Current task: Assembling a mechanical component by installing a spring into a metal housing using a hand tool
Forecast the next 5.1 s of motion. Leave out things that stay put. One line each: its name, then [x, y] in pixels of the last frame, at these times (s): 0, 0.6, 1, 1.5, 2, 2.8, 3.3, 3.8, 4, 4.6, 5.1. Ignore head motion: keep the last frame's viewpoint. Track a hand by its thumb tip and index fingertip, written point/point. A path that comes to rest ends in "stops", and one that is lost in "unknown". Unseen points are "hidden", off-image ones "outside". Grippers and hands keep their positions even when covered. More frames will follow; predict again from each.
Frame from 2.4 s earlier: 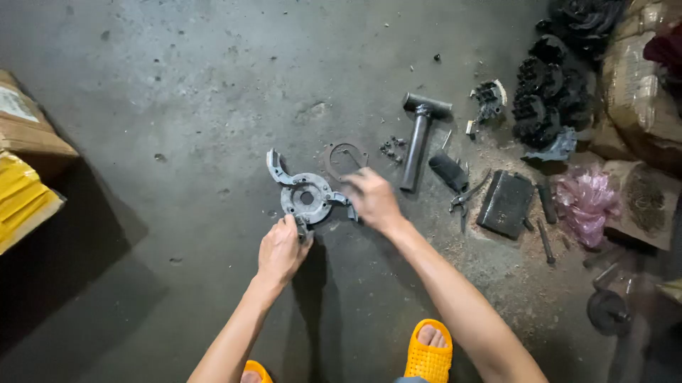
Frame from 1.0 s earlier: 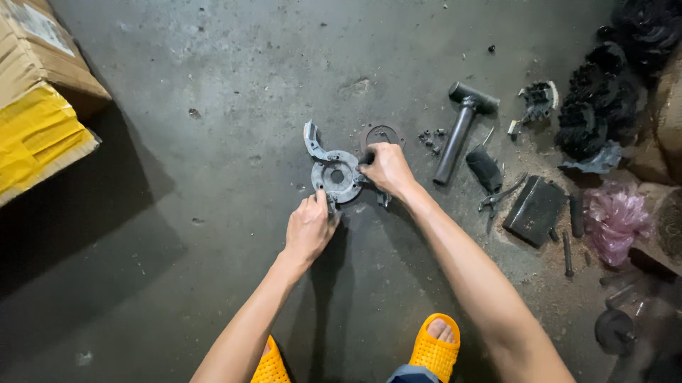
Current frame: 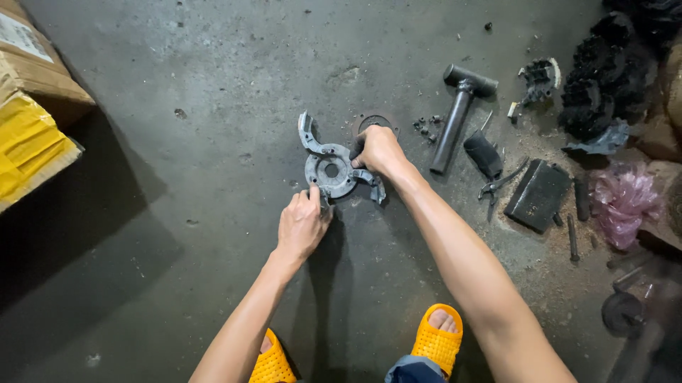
gray metal clutch assembly: [331, 170] [332, 170] [339, 167] [333, 167] [333, 167] [333, 167] [336, 170] [332, 181] [326, 179] [320, 191] [321, 190]
left hand: [332, 211]/[312, 186] [333, 213]/[317, 186] [330, 219]/[319, 184] [325, 214]/[315, 196] [311, 210]/[312, 194] [310, 212]/[313, 194] [310, 212]/[315, 194] [284, 226]/[300, 188] [295, 206]/[300, 186] [282, 204]/[293, 188] [283, 204]/[294, 189]
right hand: [352, 164]/[355, 151] [361, 155]/[366, 148] [421, 130]/[423, 128] [419, 118]/[427, 111] [334, 194]/[339, 189] [336, 188]/[337, 188] [354, 204]/[350, 194] [416, 128]/[422, 115] [351, 143]/[350, 112] [335, 158]/[341, 147] [326, 163]/[330, 159]

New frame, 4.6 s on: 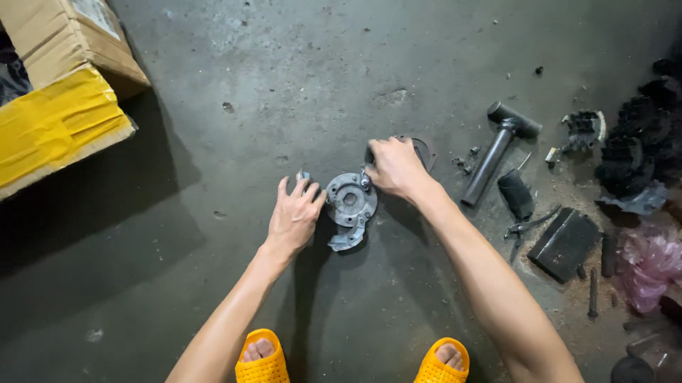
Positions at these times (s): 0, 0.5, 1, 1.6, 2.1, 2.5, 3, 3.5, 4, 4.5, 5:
gray metal clutch assembly: [350, 199] [350, 198] [351, 198] [352, 197] [363, 191] [358, 201] [358, 192] [355, 193] [354, 195] [392, 213] [395, 226]
left hand: [310, 206]/[323, 192] [311, 207]/[324, 193] [313, 207]/[325, 193] [313, 204]/[326, 191] [325, 207]/[295, 168] [333, 207]/[332, 170] [343, 235]/[329, 171] [345, 225]/[330, 171] [285, 214]/[294, 175] [405, 266]/[381, 165] [416, 275]/[389, 177]
right hand: [369, 169]/[376, 158] [360, 172]/[364, 168] [361, 175]/[364, 168] [362, 168]/[365, 164] [398, 177]/[410, 162] [403, 194]/[411, 184] [393, 184]/[394, 187] [382, 184]/[390, 184] [352, 227]/[331, 169] [391, 251]/[402, 164] [395, 258]/[407, 166]

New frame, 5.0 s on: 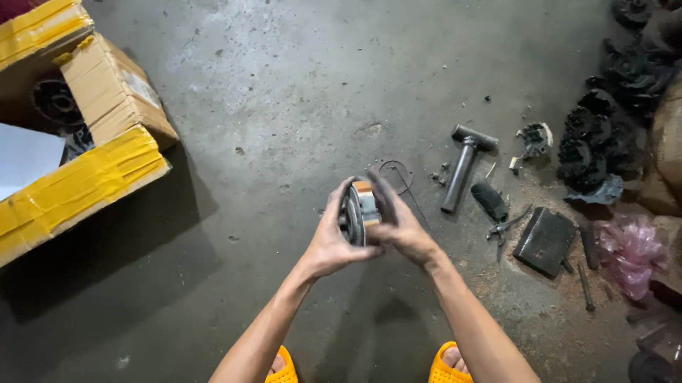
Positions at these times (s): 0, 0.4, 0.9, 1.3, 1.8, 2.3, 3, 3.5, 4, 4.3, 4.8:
gray metal clutch assembly: [360, 213] [379, 220] [365, 213] [379, 229] [366, 211] [333, 198] [349, 195] stops
metal pliers: [506, 226] [506, 226] [506, 226] [506, 226] [506, 226] [506, 226] [506, 226] [512, 223] [612, 219] [483, 208] [370, 228]
small coil spring: [434, 177] [434, 177] [434, 177] [434, 177] [434, 177] [434, 177] [376, 192] [377, 198] [369, 200] [358, 200] [345, 204]
left hand: [383, 253]/[354, 178] [394, 273]/[362, 174] [383, 251]/[361, 180] [376, 261]/[387, 197] [380, 248]/[358, 184] [335, 229]/[326, 193] [363, 203]/[365, 199] [372, 211]/[370, 197] [361, 209]/[366, 198] [356, 206]/[357, 196] [345, 208]/[341, 197]
right hand: [360, 234]/[369, 171] [393, 235]/[367, 189] [369, 231]/[372, 177] [399, 205]/[374, 202] [371, 234]/[369, 182] [335, 225]/[330, 177] [382, 201]/[374, 195] [491, 225]/[523, 223] [614, 211]/[630, 204] [466, 205]/[469, 204] [374, 231]/[361, 236]

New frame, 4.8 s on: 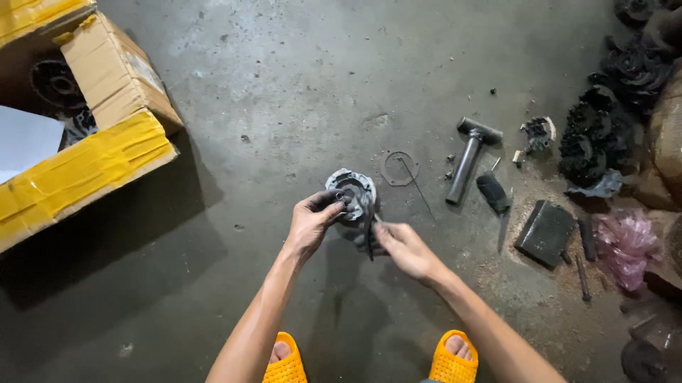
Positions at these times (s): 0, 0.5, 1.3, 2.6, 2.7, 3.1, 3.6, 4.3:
metal pliers: [370, 223] [368, 229] [365, 230] [365, 236] [366, 236] [375, 236] [367, 225] [367, 229]
small coil spring: [344, 199] [334, 193] [350, 210] [352, 218] [353, 218] [335, 192] [339, 193] [352, 214]
left hand: [345, 203]/[340, 191] [332, 196]/[333, 187] [346, 219]/[350, 208] [352, 233]/[359, 220] [353, 231]/[359, 220] [332, 197]/[332, 187] [340, 199]/[335, 182] [351, 228]/[358, 219]
right hand: [374, 227]/[360, 232] [366, 230]/[361, 255] [366, 238]/[373, 260] [363, 235]/[373, 257] [364, 235]/[375, 258] [382, 241]/[382, 260] [366, 228]/[371, 251] [365, 234]/[377, 257]

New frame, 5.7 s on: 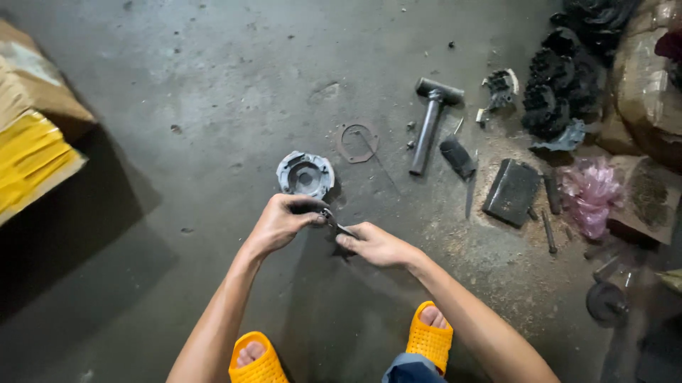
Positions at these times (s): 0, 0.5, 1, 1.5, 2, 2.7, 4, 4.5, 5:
metal pliers: [341, 229] [357, 211] [362, 222] [406, 192] [384, 150] [358, 201] [333, 224] [333, 224] [336, 231]
small coil spring: [325, 214] [328, 189] [347, 207] hidden hidden [335, 197] stops
small coil spring: [410, 144] [410, 144] [410, 144] [410, 144] [369, 155] [305, 173] [315, 208] [319, 212] [321, 217]
left hand: [322, 223]/[325, 207] [328, 201]/[331, 184] [342, 216]/[346, 204] [325, 204]/[339, 189] [335, 195]/[340, 187] [300, 182]/[294, 167] [315, 220]/[320, 207] [317, 223]/[321, 210] [319, 227]/[324, 214]
right hand: [339, 238]/[347, 256] [353, 216]/[350, 232] [357, 231]/[361, 248] [396, 190]/[397, 198] [371, 164]/[374, 153] [350, 192]/[338, 195] [334, 234]/[345, 246] [333, 233]/[347, 248] [332, 235]/[346, 255]

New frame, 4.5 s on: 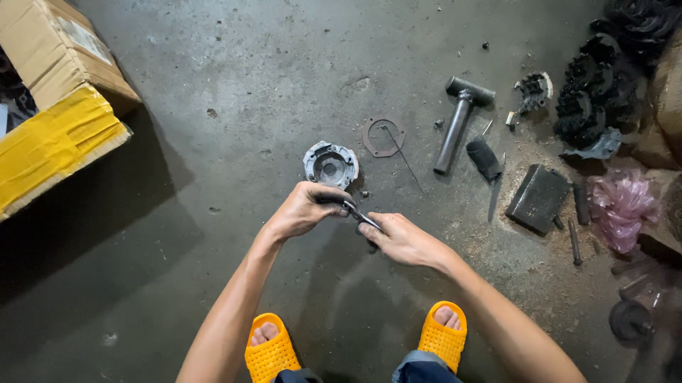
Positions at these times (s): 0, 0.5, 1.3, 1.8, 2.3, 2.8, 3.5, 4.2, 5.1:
metal pliers: [362, 218] [365, 225] [370, 234] [361, 223] [367, 204] [358, 207] [357, 211] [358, 217] [392, 212]
small coil spring: [346, 205] [349, 210] [353, 219] [360, 198] [325, 169] [331, 179] [342, 196] [344, 203] [387, 193]
left hand: [345, 216]/[350, 203] [348, 220]/[353, 207] [354, 233]/[361, 218] [356, 212]/[359, 195] [322, 171]/[325, 164] [335, 188]/[334, 174] [344, 212]/[347, 199] [346, 216]/[350, 202] [386, 199]/[389, 190]
right hand: [362, 227]/[374, 243] [360, 228]/[373, 250] [365, 233]/[383, 253] [355, 230]/[365, 251] [364, 210]/[366, 232] [357, 214]/[369, 236] [358, 220]/[369, 239] [356, 231]/[362, 243] [389, 217]/[390, 230]

